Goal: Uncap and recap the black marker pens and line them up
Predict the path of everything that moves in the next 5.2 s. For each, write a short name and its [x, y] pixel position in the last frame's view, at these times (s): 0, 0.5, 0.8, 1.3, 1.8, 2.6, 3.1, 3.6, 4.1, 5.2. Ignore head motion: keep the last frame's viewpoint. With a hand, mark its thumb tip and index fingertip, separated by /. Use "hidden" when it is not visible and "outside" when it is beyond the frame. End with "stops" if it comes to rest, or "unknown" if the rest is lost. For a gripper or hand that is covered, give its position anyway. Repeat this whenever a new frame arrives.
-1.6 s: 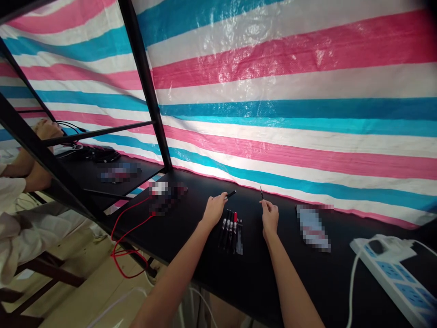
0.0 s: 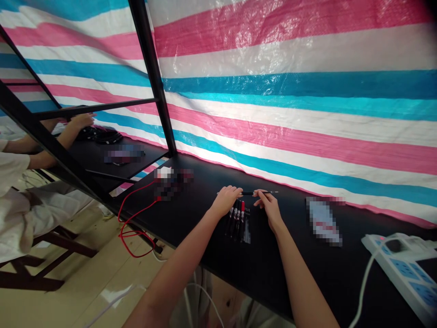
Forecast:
black pen: [236, 193] [226, 183] [224, 183] [220, 181] [216, 189] [214, 181] stops
black pen: [230, 219] [230, 219] [230, 219] [230, 219] [230, 219] [229, 214] [223, 199] [230, 196] [230, 195] [218, 184]
thin pen refill: [264, 191] [248, 176] [244, 172] [237, 170] hidden hidden hidden hidden hidden hidden
thin pen refill: hidden hidden hidden [245, 224] [250, 224] [260, 203] [261, 203] [259, 193] [261, 193] hidden
left hand: [242, 195]/[242, 192] [231, 184]/[230, 182] [228, 183]/[228, 180] [226, 181]/[226, 178] [222, 187]/[222, 186] [232, 206]/[225, 206] [231, 197]/[226, 197] [239, 197]/[236, 196] [240, 197]/[238, 196] [227, 187]/[225, 186]
right hand: [260, 192]/[255, 190] [253, 213]/[258, 217] [251, 215]/[256, 219] [250, 216]/[252, 218] [251, 215]/[254, 217] [260, 204]/[263, 207] [262, 196]/[261, 199] [266, 192]/[261, 193] [268, 192]/[265, 192] [251, 197]/[246, 195]

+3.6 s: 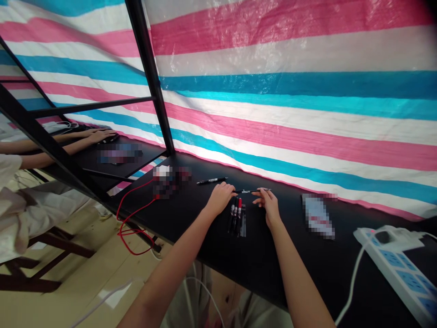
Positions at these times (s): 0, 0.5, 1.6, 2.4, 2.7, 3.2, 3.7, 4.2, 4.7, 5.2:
black pen: [228, 193] [229, 192] [217, 182] [215, 182] [215, 180] stops
black pen: [231, 215] [231, 215] [231, 215] [231, 215] [231, 215] [231, 215] [231, 215] [231, 205] [224, 200] [222, 194]
thin pen refill: hidden hidden hidden hidden hidden hidden hidden hidden [246, 219] [258, 202]
left hand: [237, 194]/[234, 193] [238, 194]/[236, 193] [225, 185]/[223, 184] [218, 187]/[221, 184] [221, 187]/[223, 180] [223, 187]/[222, 179] [235, 196]/[229, 200] [231, 207]/[231, 204] [231, 197]/[228, 196] [228, 192]/[225, 192]
right hand: [263, 189]/[259, 190] [266, 189]/[263, 189] [249, 194]/[244, 192] [248, 196]/[243, 194] [247, 196]/[243, 194] [247, 197]/[242, 195] [251, 197]/[254, 208] [246, 213]/[249, 215] [247, 211]/[249, 212] [261, 203]/[263, 205]

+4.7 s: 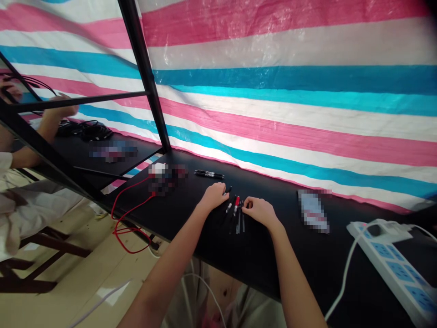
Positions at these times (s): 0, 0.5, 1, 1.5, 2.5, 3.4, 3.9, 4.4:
black pen: [221, 197] [219, 191] [228, 188] [227, 187] [219, 179] [210, 180] stops
thin pen refill: [242, 216] [255, 198] [259, 195] [259, 186] [235, 176] hidden hidden hidden
left hand: [228, 194]/[225, 193] [225, 189]/[222, 190] [234, 189]/[232, 187] [233, 189]/[233, 187] [227, 181]/[225, 179] [213, 182]/[214, 180] [216, 183]/[215, 181] [219, 186]/[221, 179]
right hand: [244, 208]/[246, 209] [257, 200]/[260, 201] [258, 197]/[258, 200] [268, 186]/[264, 185] [279, 187]/[273, 184] [268, 188]/[262, 187] [254, 194]/[248, 195] [253, 195]/[248, 196]

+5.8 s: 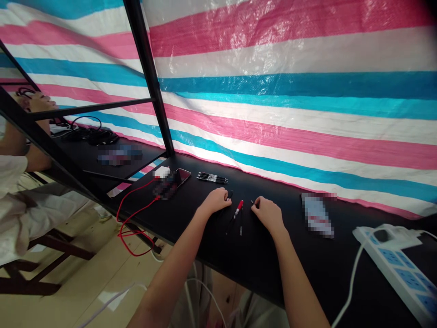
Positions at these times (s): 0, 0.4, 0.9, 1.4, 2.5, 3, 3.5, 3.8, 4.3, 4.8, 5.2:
black pen: [223, 201] [228, 193] [230, 193] [231, 194] [210, 183] stops
pen with red grip: [234, 217] [234, 217] [234, 217] [234, 217] [234, 217] [234, 217] [234, 217] [234, 217] [234, 212] [234, 198] [233, 196]
thin pen refill: [253, 203] [254, 199] [260, 190] [260, 189] hidden hidden hidden hidden hidden hidden hidden
thin pen refill: [242, 222] [242, 222] [242, 222] [242, 222] [242, 222] [242, 222] [242, 222] [241, 222] [261, 209] [261, 199] [261, 193]
left hand: [229, 200]/[225, 202] [234, 195]/[231, 197] [236, 194]/[234, 194] [237, 194]/[235, 194] [216, 183]/[214, 184] [215, 185]/[216, 185] [217, 187]/[216, 182] [216, 187]/[216, 182] [238, 210]/[232, 206] [238, 199]/[236, 199] [238, 196]/[237, 196]
right hand: [254, 206]/[255, 206] [255, 202]/[256, 204] [274, 189]/[273, 189] [273, 189]/[272, 189] [257, 191]/[254, 187] [253, 194]/[250, 189] [246, 202]/[245, 204] [241, 211]/[243, 213] [260, 203]/[262, 204] [260, 200]/[260, 203] [271, 189]/[267, 190]

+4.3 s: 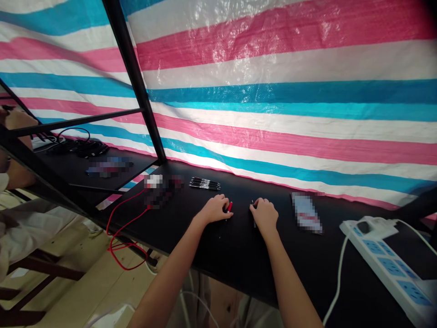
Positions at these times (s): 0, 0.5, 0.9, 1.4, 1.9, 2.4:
pen with red grip: [225, 216] [225, 202] [224, 200] [223, 199] [223, 196] [204, 194]
thin pen refill: [253, 210] [253, 201] [252, 195] [250, 194] hidden hidden
left hand: [231, 213]/[225, 210] [230, 203]/[229, 202] [230, 200]/[229, 200] [229, 198]/[228, 198] [228, 197]/[227, 196] [209, 191]/[210, 192]
right hand: [252, 204]/[255, 206] [252, 202]/[253, 204] [261, 191]/[258, 192] [260, 192]/[258, 192] [239, 200]/[235, 194] [234, 205]/[229, 197]

